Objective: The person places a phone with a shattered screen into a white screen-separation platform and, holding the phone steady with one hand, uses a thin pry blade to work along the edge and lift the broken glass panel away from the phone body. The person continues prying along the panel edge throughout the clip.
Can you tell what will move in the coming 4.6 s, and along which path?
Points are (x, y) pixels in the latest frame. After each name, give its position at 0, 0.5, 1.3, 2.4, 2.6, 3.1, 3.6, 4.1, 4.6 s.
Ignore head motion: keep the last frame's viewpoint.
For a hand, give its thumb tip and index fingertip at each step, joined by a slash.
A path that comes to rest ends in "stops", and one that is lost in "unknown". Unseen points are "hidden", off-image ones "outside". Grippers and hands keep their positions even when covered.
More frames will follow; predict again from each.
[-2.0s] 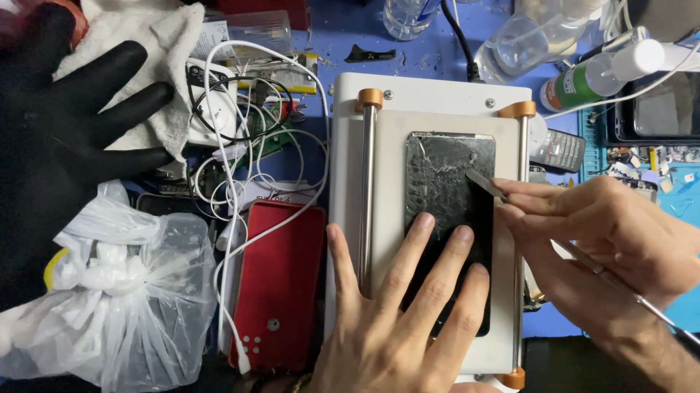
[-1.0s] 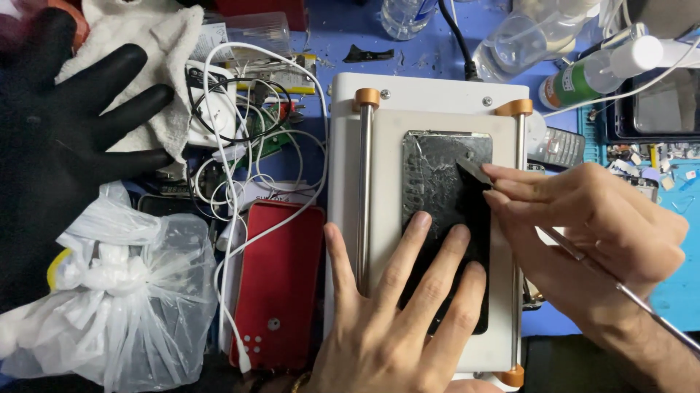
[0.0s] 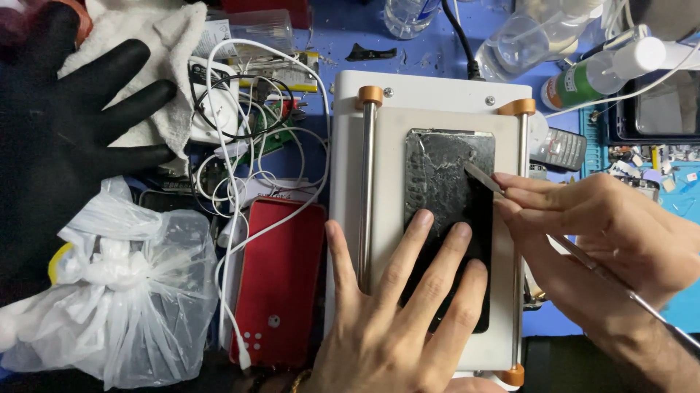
thin metal pry blade tool: (584, 259) (582, 253) (582, 249) (606, 239) (619, 237) (609, 258) (626, 262) (614, 236) (599, 245)
left hand: (515, 391)/(470, 265) (515, 388)/(471, 266) (516, 390)/(471, 263) outside/(475, 267) outside/(479, 265) (462, 313)/(469, 267) (468, 315)/(472, 269) (477, 319)/(471, 269) (476, 322)/(470, 267)
right hand: (505, 197)/(523, 200) (503, 194)/(527, 202) (503, 190)/(524, 193) (521, 194)/(543, 202) (525, 194)/(551, 201) (526, 200)/(564, 225) (519, 208)/(539, 213) (518, 187)/(541, 194) (508, 180)/(536, 194)

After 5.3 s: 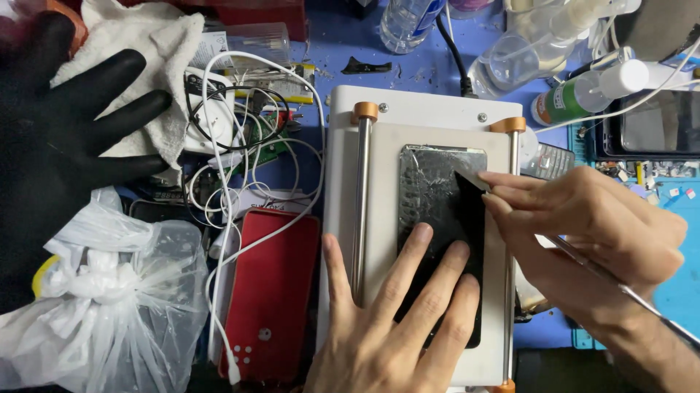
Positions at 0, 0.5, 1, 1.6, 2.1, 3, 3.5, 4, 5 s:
thin metal pry blade tool: (582, 261) (591, 252) (586, 253) (590, 243) (593, 235) (582, 228) (593, 227) (601, 228) (595, 221)
left hand: (469, 330)/(462, 281) (466, 324)/(463, 281) (513, 388)/(463, 250) (478, 321)/(473, 255) (474, 319)/(472, 255) (474, 316)/(470, 261) (472, 316)/(472, 261) (473, 315)/(471, 261) (476, 321)/(472, 261)
right hand: (492, 197)/(518, 213) (520, 218)/(511, 225) (505, 222)/(508, 223) (512, 211)/(526, 228) (509, 202)/(529, 219) (506, 201)/(539, 213) (518, 197)/(543, 210) (517, 199)/(549, 213) (514, 193)/(545, 202)

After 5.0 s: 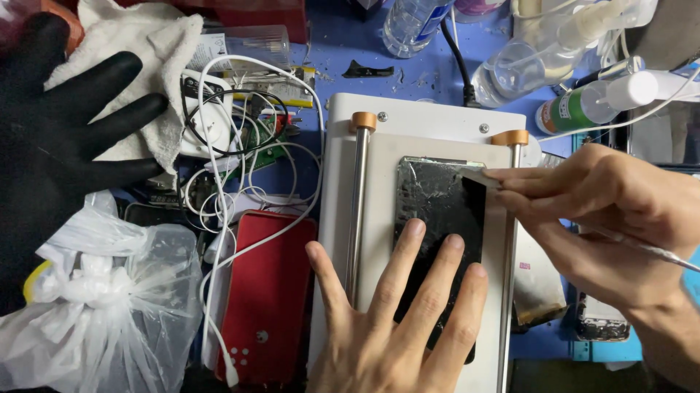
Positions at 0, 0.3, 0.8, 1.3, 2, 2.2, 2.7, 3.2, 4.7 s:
thin metal pry blade tool: (599, 231) (601, 239) (611, 239) (604, 243) (609, 237) (605, 234) (595, 229) (590, 227) (579, 216)
left hand: (476, 331)/(473, 269) (476, 328)/(473, 273) (478, 332)/(477, 269) (463, 324)/(470, 274) (478, 333)/(474, 269) (483, 339)/(474, 271) (473, 322)/(472, 271) stops
right hand: (517, 200)/(548, 211) (514, 203)/(552, 223) (517, 199)/(554, 219) (512, 211)/(552, 228) (514, 204)/(554, 221) (511, 201)/(549, 218) (514, 195)/(549, 210) (504, 197)/(538, 215) (504, 193)/(535, 204)

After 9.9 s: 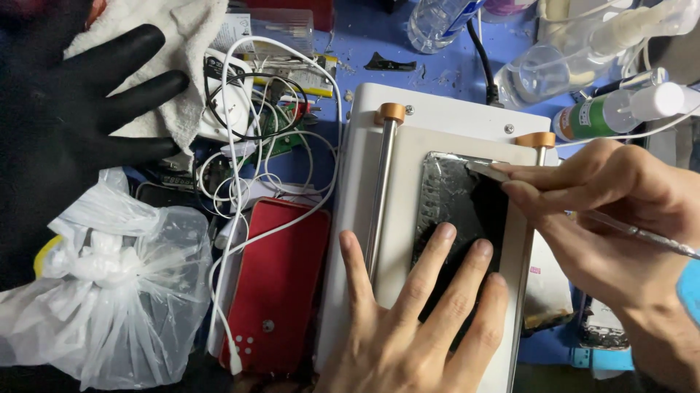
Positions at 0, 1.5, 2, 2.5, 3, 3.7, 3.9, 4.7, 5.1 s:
thin metal pry blade tool: (612, 223) (618, 217) (660, 226) (624, 219) (630, 223) (624, 233) stops
right hand: (524, 190)/(571, 205) (532, 190)/(576, 200) (563, 184)/(571, 202) (536, 188)/(576, 199) (534, 189)/(582, 206) (531, 204)/(573, 222) (534, 201)/(578, 214) (530, 199)/(573, 217) (535, 201)/(581, 218)

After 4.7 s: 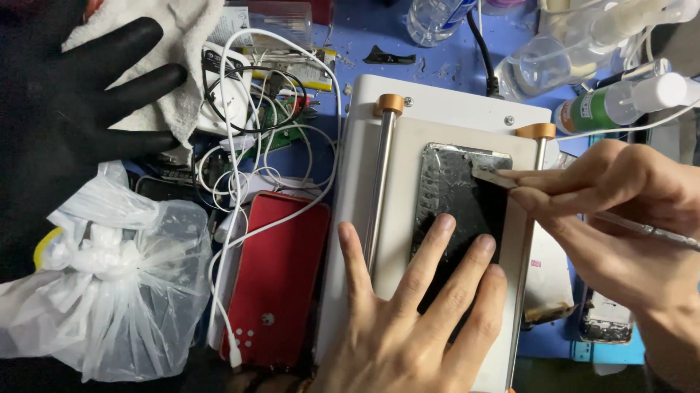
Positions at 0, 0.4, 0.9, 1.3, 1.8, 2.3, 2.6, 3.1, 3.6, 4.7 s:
thin metal pry blade tool: (620, 221) (623, 221) (633, 229) (610, 227) (609, 227) (606, 230) (607, 230) (607, 228) (601, 234) (604, 229)
left hand: (491, 329)/(487, 275) (493, 332)/(489, 277) (493, 326)/(491, 277) (492, 329)/(488, 278) (495, 337)/(486, 274) (496, 339)/(486, 274) (501, 343)/(487, 274) (517, 368)/(486, 273) (515, 363)/(485, 271) (500, 345)/(485, 275)
right hand: (529, 191)/(572, 208) (534, 192)/(580, 208) (535, 198)/(576, 210) (523, 199)/(563, 213) (524, 198)/(564, 211) (523, 203)/(561, 213) (520, 203)/(558, 216) (521, 203)/(561, 218) (518, 206)/(561, 224) (511, 200)/(551, 215)

